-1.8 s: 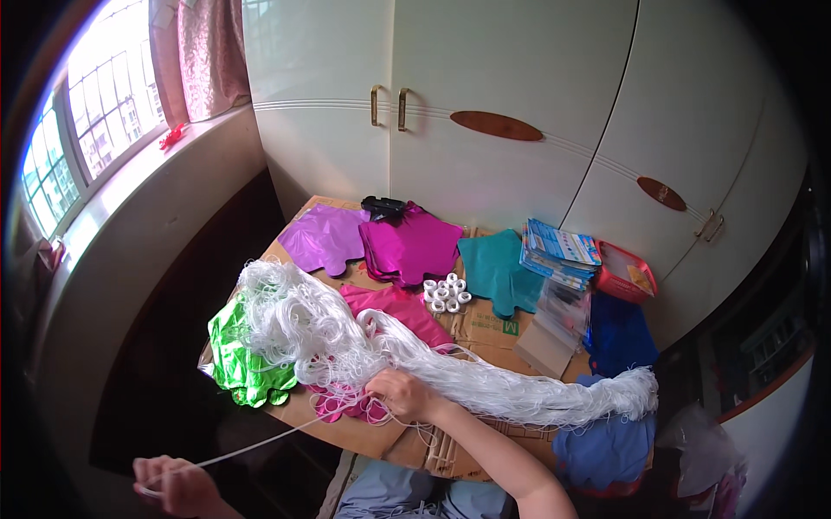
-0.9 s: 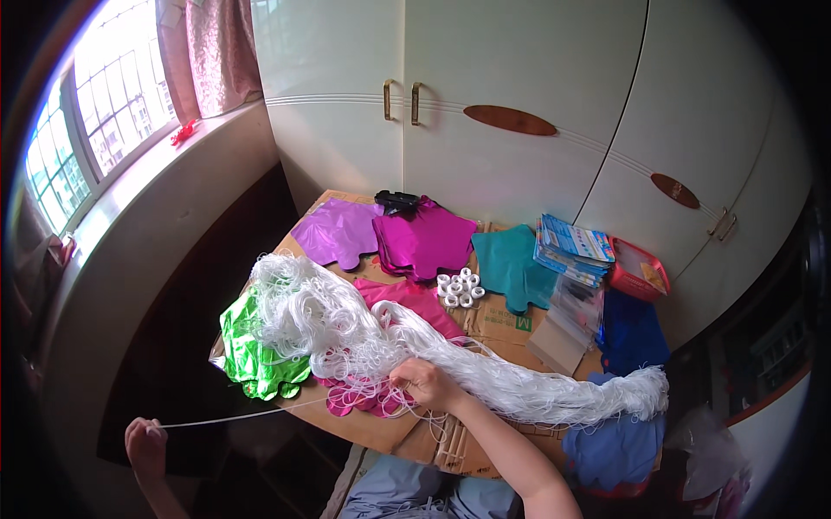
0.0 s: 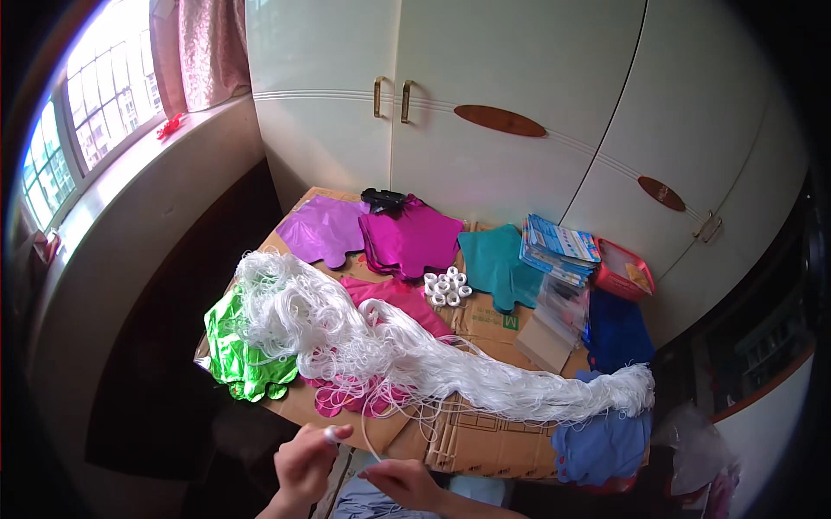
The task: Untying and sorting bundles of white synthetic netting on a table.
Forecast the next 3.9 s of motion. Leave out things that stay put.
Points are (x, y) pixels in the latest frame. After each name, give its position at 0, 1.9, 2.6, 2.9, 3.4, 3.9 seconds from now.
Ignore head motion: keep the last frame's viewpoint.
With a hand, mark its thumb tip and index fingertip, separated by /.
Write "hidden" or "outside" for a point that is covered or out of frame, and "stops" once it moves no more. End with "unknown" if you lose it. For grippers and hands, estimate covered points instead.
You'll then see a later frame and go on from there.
white string wound into a small coil: (332, 435) hidden (346, 466) (418, 455) (424, 461) (432, 488)
right hand: (374, 475)/(368, 475) (377, 383)/(367, 380) (504, 469)/(510, 425) (457, 464)/(438, 460) (436, 473)/(435, 470) (438, 477)/(439, 473)

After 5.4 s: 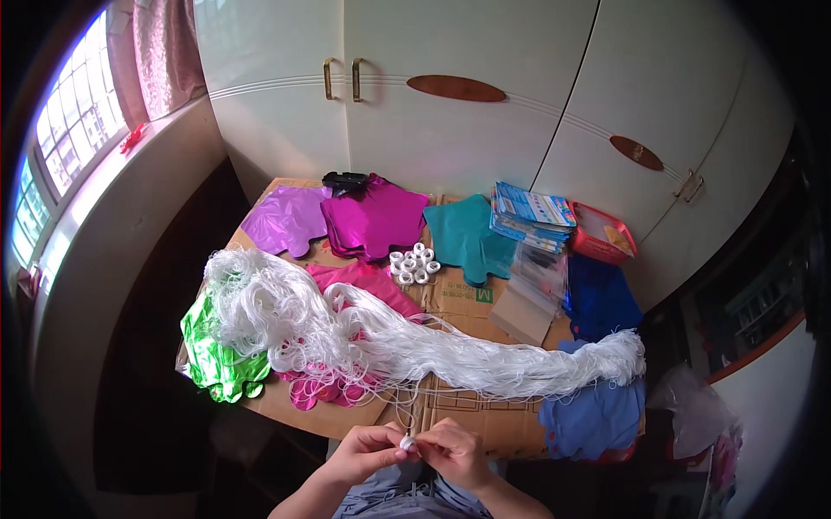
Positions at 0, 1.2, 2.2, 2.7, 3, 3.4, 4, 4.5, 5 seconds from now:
white string wound into a small coil: (408, 444) (415, 372) hidden hidden hidden hidden hidden hidden hidden
white string wound into a small coil: hidden hidden hidden hidden (415, 395) (427, 395) (424, 421) (397, 450) (298, 400)
left hand: (401, 450)/(409, 447) (365, 399)/(359, 390) (356, 407)/(355, 398) (383, 406)/(385, 398) (398, 398)/(401, 387) (412, 393)/(417, 382) (332, 367)/(329, 362) (387, 476)/(391, 476) (129, 377)/(144, 378)
right hand: (417, 446)/(417, 438) (424, 361)/(421, 357) (419, 374)/(419, 371) (422, 400)/(425, 397) (430, 393)/(433, 391) (439, 398)/(444, 394) (475, 447)/(477, 441) (406, 474)/(402, 417) (460, 416)/(467, 389)

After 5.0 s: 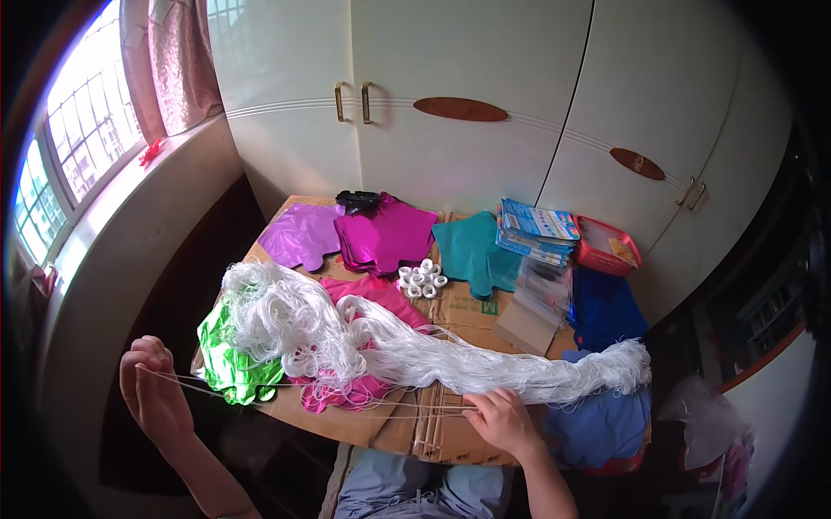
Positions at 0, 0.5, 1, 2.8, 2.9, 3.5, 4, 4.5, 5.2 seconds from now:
white string wound into a small coil: (305, 400) (387, 464) (383, 474) hidden hidden (346, 472) (382, 466) (368, 458) (355, 460)
left hand: (147, 369)/(162, 372) (362, 480)/(372, 474) (370, 476)/(378, 470) unknown
right hand: (462, 422)/(469, 396) (398, 480)/(389, 476) (397, 454)/(397, 448) (388, 396)/(383, 389) (389, 401)/(378, 389) (372, 467)/(372, 465) (393, 492)/(391, 486) (384, 484)/(384, 478) (381, 451)/(370, 443)

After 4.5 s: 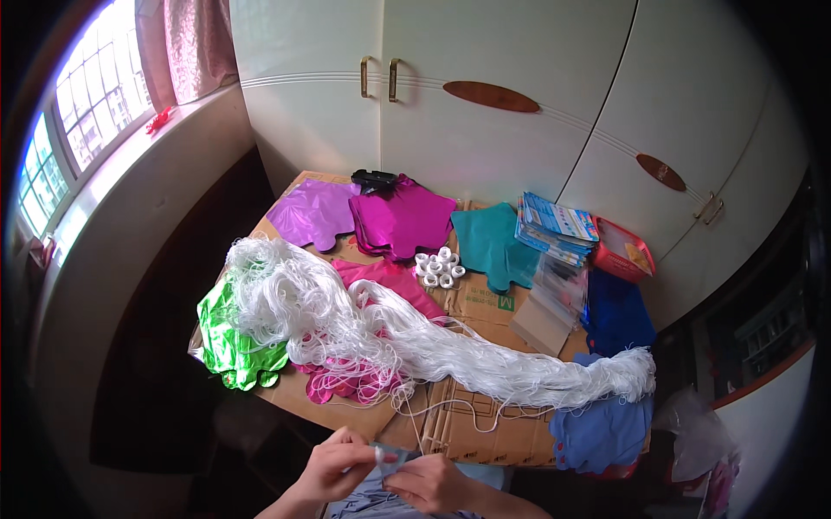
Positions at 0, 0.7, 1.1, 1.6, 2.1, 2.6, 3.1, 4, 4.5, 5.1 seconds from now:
white string wound into a small coil: (378, 455) (363, 456) (160, 481) (152, 357) (200, 399) (152, 368) (295, 487) (399, 476) (386, 453) (376, 484)
left hand: (373, 473)/(384, 468) (363, 456)/(362, 458) (146, 478)/(156, 482) (156, 369)/(155, 357) (207, 403)/(197, 401) (154, 369)/(152, 375) (290, 495)/(287, 494) (386, 473)/(397, 474) (370, 471)/(388, 470) (361, 472)/(377, 470)
right hand: (393, 482)/(393, 476) (390, 446)/(380, 439) (385, 397)/(373, 393) (435, 403)/(434, 401) (524, 403)/(526, 399) (521, 409)/(524, 408) (431, 448)/(429, 412) (413, 467)/(410, 462) (405, 476)/(405, 469) (392, 457)/(392, 453)

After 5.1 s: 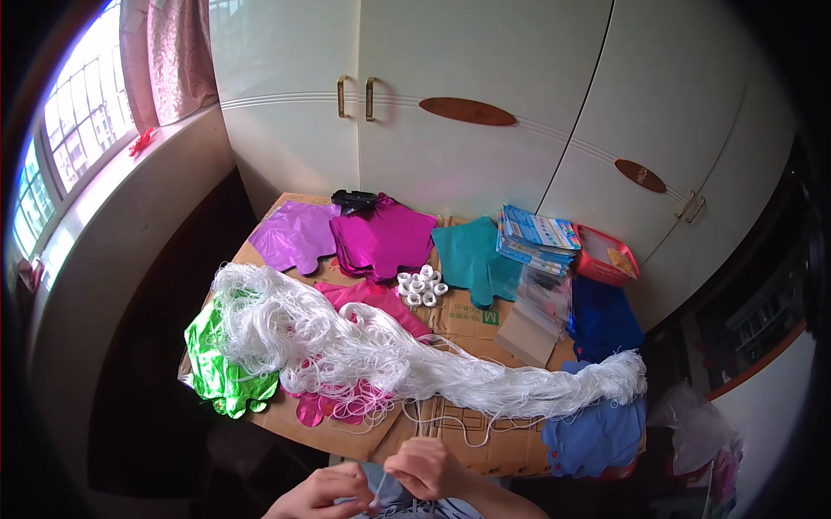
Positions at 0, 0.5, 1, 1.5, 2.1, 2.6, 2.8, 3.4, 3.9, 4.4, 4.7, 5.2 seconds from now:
white string wound into a small coil: (374, 502) (350, 423) (282, 497) (254, 479) (216, 449) (389, 470) (395, 482) (381, 463) (412, 467) (404, 464) (413, 460) (405, 451)
left hand: (358, 491)/(373, 489) (354, 454)/(358, 437) (260, 501)/(264, 498) unknown
right hand: (387, 475)/(387, 471) (375, 448)/(368, 441) (393, 389)/(379, 386) (390, 394)/(380, 390) (616, 405)/(615, 395) (423, 486)/(415, 490) (431, 473)/(428, 477) (418, 488)/(410, 493) (421, 498)/(418, 492) stops

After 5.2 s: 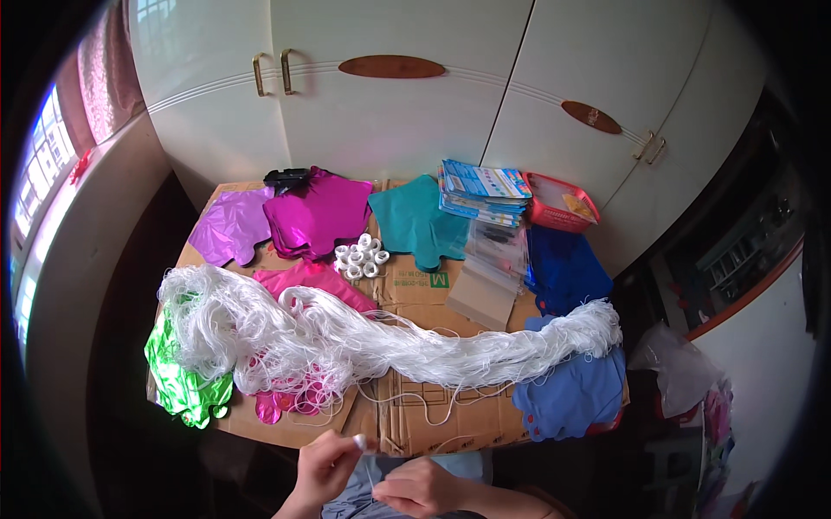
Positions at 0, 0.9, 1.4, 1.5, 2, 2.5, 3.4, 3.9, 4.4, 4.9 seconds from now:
white string wound into a small coil: (360, 441) (372, 435) (388, 450) (389, 457) (403, 469) (400, 461) (371, 248) (367, 252) hidden hidden
loose white string strand: hidden hidden hidden hidden hidden hidden hidden (361, 337) (440, 333) (380, 379)
left hand: (363, 465)/(370, 454) (369, 447)/(380, 434) (387, 464)/(389, 449) (389, 471)/(390, 461) (396, 475)/(405, 482) (390, 470)/(396, 463) (298, 431)/(293, 427) (328, 385)/(325, 373) (297, 346)/(295, 342) (333, 432)/(336, 417)
right hand: (387, 486)/(382, 486) (386, 453)/(386, 449) (395, 451)/(401, 446) (396, 459)/(400, 454) (412, 470)/(413, 467) (403, 468)/(396, 451) (376, 248)/(380, 248) (363, 336)/(365, 328) (475, 331)/(475, 331) (410, 363)/(409, 360)

